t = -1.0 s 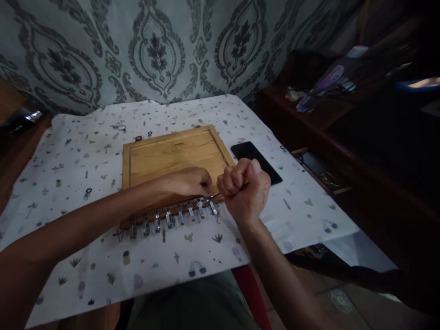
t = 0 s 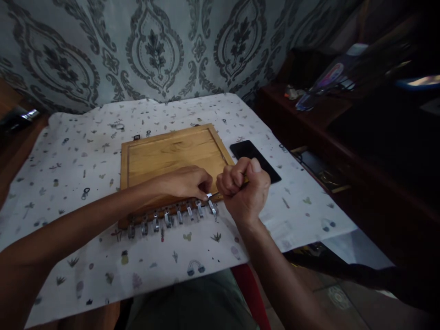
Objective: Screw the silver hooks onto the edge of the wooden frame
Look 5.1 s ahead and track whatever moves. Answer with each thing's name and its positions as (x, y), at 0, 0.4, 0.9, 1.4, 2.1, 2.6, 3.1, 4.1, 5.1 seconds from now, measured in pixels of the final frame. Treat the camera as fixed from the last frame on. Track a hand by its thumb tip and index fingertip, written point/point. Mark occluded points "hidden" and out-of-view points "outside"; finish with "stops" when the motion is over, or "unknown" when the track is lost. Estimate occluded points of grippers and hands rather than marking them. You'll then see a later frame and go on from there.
left hand: (203, 198)/(205, 196) (204, 200)/(204, 198) (212, 193)/(212, 196) (207, 197)/(208, 198) (207, 197)/(210, 197) (207, 198)/(206, 198) (202, 187)/(206, 188) (216, 211)/(204, 200) (217, 213)/(204, 202)
right hand: (252, 152)/(242, 188) (253, 152)/(241, 187) (254, 151)/(242, 187) (255, 152)/(242, 187) (253, 154)/(243, 189) (251, 154)/(243, 189) (252, 154)/(242, 187) (249, 157)/(241, 189) (257, 156)/(250, 193)

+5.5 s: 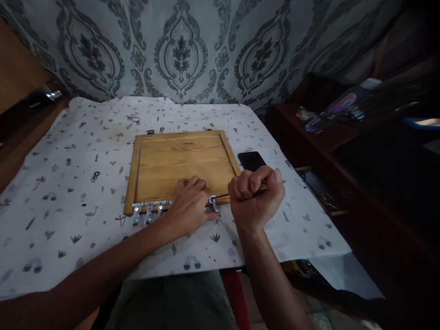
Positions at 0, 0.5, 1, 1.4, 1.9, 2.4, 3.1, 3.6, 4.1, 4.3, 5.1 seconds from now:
yellow and black screwdriver: (244, 191) (233, 184) (231, 186) (229, 183) (229, 185) (226, 184) (225, 186) (228, 186) (222, 186) (223, 186) (232, 187)
right hand: (271, 160)/(257, 193) (255, 167)/(236, 171) (236, 174)/(241, 172) (233, 177)/(235, 169) (232, 183)/(234, 169) (230, 181)/(230, 167) (222, 183)/(228, 174) (224, 181)/(236, 179) (215, 189)/(216, 180) (211, 188)/(221, 183) (227, 180)/(233, 184)

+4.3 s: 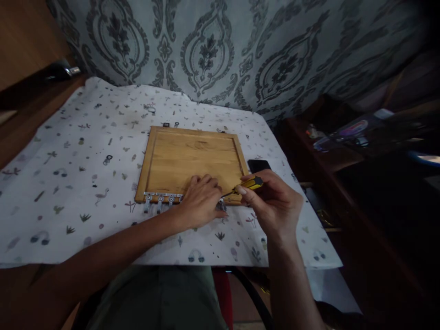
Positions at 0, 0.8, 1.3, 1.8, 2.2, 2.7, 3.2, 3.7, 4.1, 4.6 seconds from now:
yellow and black screwdriver: (244, 187) (251, 189) (249, 187) (248, 185) (248, 185) (250, 186) (248, 186) (247, 187) (263, 188) (255, 188)
right hand: (233, 187)/(241, 184) (247, 182)/(252, 187) (239, 181)/(251, 186) (242, 186)/(241, 179) (233, 183)/(248, 185) (246, 183)/(243, 183) (236, 182)/(245, 187) (233, 182)/(249, 192) (262, 180)/(263, 187) (250, 181)/(254, 192)

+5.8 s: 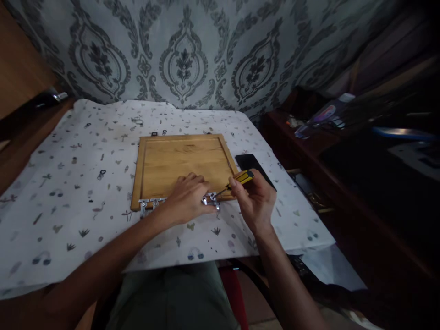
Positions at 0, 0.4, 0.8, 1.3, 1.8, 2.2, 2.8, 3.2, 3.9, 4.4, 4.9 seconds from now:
yellow and black screwdriver: (236, 182) (237, 182) (238, 182) (239, 183) (239, 183) (239, 182) (242, 182) (244, 184) (246, 187) stops
left hand: (217, 210)/(207, 197) (162, 161)/(163, 159) (135, 138)/(130, 133) (137, 134)/(133, 128) (137, 129)/(133, 125) (132, 128)/(128, 123) (130, 134)/(130, 135) (189, 168)/(186, 169) (213, 193)/(215, 197) (216, 195)/(217, 199) (210, 192)/(215, 196)
right hand: (229, 178)/(234, 185) (231, 178)/(235, 187) (232, 179)/(235, 184) (234, 179)/(236, 184) (233, 179)/(236, 183) (233, 177)/(235, 183) (235, 178)/(238, 186) (236, 180)/(238, 186) (236, 185)/(241, 188) stops

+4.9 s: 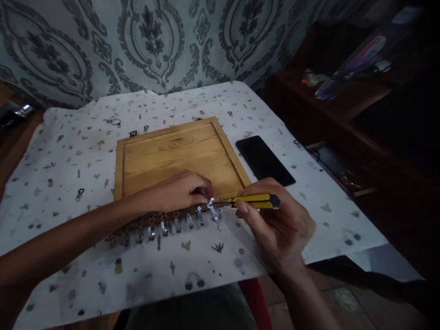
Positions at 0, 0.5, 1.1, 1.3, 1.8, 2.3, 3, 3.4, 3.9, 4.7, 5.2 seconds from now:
yellow and black screwdriver: (248, 202) (247, 202) (243, 204) (243, 205) (251, 203) (223, 192) (223, 196) (224, 197) (226, 201) (226, 206) (224, 210)
left hand: (203, 200)/(210, 204) (209, 217)/(201, 200) (222, 228)/(205, 204) (218, 223)/(206, 204) (218, 222)/(205, 204) (219, 221)/(205, 204) (218, 221)/(204, 206) stops
right hand: (233, 199)/(239, 201) (233, 199)/(237, 200) (230, 201)/(234, 202) (232, 201)/(235, 203) (240, 197)/(244, 199) (203, 191)/(221, 198) (207, 200)/(211, 202) (208, 201)/(210, 201) (212, 204)/(217, 208) (212, 206)/(218, 212) (216, 208)/(213, 215)

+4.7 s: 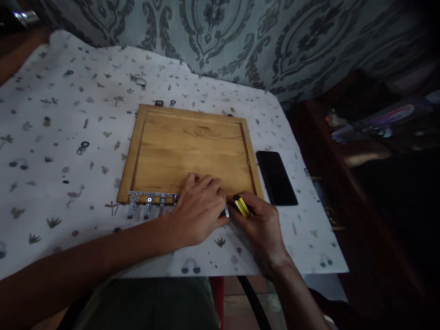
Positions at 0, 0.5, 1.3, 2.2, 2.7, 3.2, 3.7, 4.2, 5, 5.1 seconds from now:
yellow and black screwdriver: (243, 207) (239, 209) (354, 223) (282, 192) (279, 194) (283, 207) (276, 205) (276, 205) (269, 204) (271, 204)
right hand: (228, 203)/(231, 210) (231, 206)/(226, 211) (376, 183)/(338, 230) (297, 158)/(278, 198) (346, 184)/(272, 176) (290, 203)/(282, 201) (276, 210)/(277, 189) (266, 209)/(279, 183) (256, 202)/(263, 193) (251, 203)/(263, 199)

